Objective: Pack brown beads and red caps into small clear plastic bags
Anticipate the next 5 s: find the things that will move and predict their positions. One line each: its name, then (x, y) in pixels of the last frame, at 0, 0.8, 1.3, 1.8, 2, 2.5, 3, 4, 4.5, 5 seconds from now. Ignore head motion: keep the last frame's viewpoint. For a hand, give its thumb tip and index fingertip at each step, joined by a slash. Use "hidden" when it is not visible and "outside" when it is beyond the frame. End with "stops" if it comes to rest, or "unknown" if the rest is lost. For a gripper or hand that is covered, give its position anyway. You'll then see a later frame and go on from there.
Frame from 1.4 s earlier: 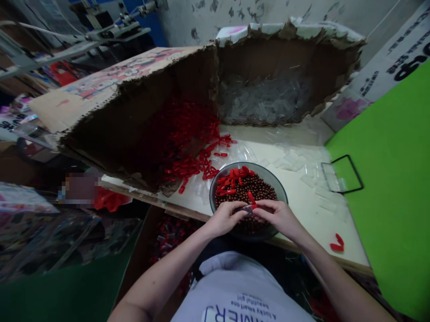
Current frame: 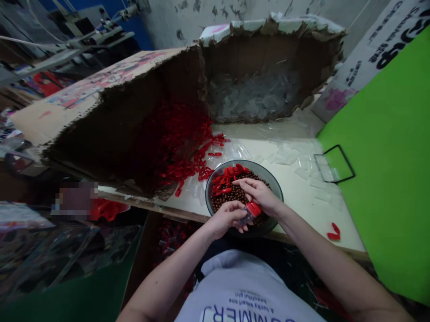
red flip cap: (254, 208) (257, 216) (145, 223) hidden hidden hidden hidden hidden hidden hidden
small clear plastic case: hidden hidden hidden (291, 188) (255, 193) (243, 200) (247, 191) (242, 193) (233, 184) (231, 183)
left hand: (249, 211)/(247, 213) (254, 205)/(251, 218) (150, 223)/(152, 227) (179, 209)/(167, 199) (224, 199)/(222, 186) (226, 198)/(227, 187) (243, 199)/(243, 188) (240, 201)/(242, 188) (228, 194)/(228, 183) (229, 192)/(228, 178)
right hand: (243, 182)/(235, 182) (248, 186)/(234, 188) (323, 192)/(326, 187) (289, 192)/(288, 185) (259, 191)/(254, 191) (247, 202)/(239, 201) (248, 198)/(246, 185) (250, 196)/(252, 190) (241, 187)/(237, 182) (235, 190)/(229, 186)

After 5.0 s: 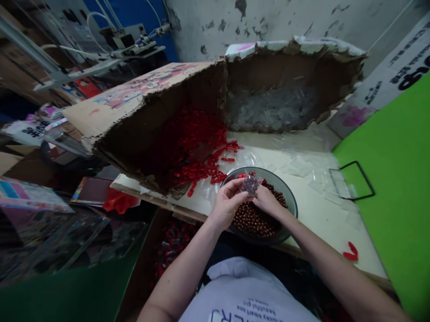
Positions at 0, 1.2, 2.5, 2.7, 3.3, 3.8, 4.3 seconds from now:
small clear plastic case: (251, 185) (258, 195) (259, 200) (260, 202) (257, 209) (267, 212) (271, 222)
red flip cap: hidden (276, 188) (271, 198) (270, 198) (263, 201) (274, 204) (280, 221)
left hand: (250, 193)/(248, 181) (253, 198)/(252, 193) (258, 202)/(258, 197) (259, 203)/(258, 198) (259, 203)/(262, 201) (270, 206)/(268, 206) (274, 208)/(269, 224)
right hand: (247, 195)/(242, 191) (281, 199)/(276, 193) (284, 204)/(271, 191) (283, 207)/(270, 192) (275, 206)/(260, 195) (303, 189)/(286, 178) (278, 181)/(251, 181)

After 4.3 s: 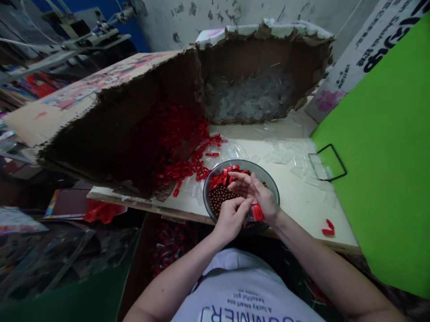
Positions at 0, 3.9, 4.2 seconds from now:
small clear plastic case: hidden (296, 162) (267, 179)
left hand: (252, 200)/(248, 216) (169, 211)/(163, 205) (222, 196)/(223, 185)
right hand: (253, 173)/(229, 176) (285, 163)/(291, 155) (264, 185)/(262, 175)

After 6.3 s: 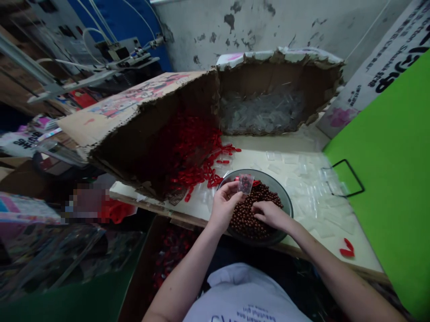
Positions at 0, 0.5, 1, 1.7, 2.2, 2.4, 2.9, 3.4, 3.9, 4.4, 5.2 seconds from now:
small clear plastic case: (246, 184) (247, 182) (255, 190) (260, 191) (241, 194) (232, 195) (240, 192) (253, 198) (252, 202) stops
red flip cap: hidden hidden hidden hidden hidden (258, 183) (259, 187) (266, 198) (264, 202) (265, 204) (261, 201)
left hand: (244, 193)/(242, 184) (246, 192)/(243, 182) (254, 198)/(252, 187) (260, 201)/(258, 190) (238, 198)/(235, 193) (228, 196)/(226, 193) (237, 196)/(237, 189) (250, 200)/(252, 193) (251, 204)/(253, 198) (253, 208)/(255, 201) (253, 205)/(251, 202)
right hand: (256, 216)/(253, 216) (258, 209)/(254, 208) (274, 182)/(269, 175) (269, 183)/(260, 180) (266, 207)/(261, 204) (260, 188)/(257, 182) (262, 189)/(260, 186) (262, 195)/(259, 190) (259, 201)/(257, 195) (260, 203)/(257, 197) (269, 189)/(258, 189)

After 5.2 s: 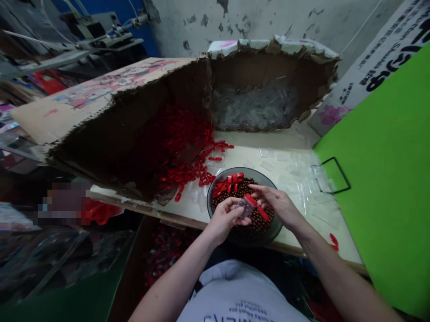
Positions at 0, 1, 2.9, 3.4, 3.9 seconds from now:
small clear plastic case: (246, 207) (258, 219) (207, 213) (144, 236) hidden
red flip cap: (254, 203) (267, 219) (215, 204) (147, 228) hidden
left hand: (246, 209)/(244, 204) (259, 202)/(255, 221) (211, 213)/(210, 205) (154, 229)/(150, 227) unknown
right hand: (262, 191)/(251, 190) (271, 172)/(248, 176) unknown

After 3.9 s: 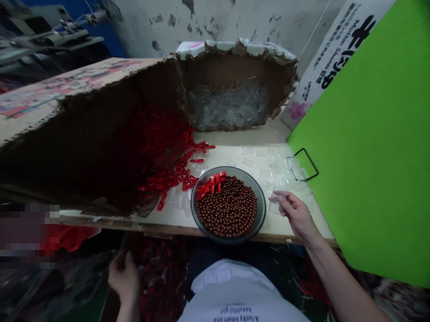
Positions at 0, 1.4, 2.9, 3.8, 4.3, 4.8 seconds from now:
small clear plastic case: (275, 205) (222, 203) (228, 179) (202, 177) (208, 182) (210, 186)
right hand: (277, 199)/(273, 194) (225, 207)/(223, 203) (234, 188)/(231, 167) (227, 181)/(222, 178) (217, 182)/(214, 178) unknown

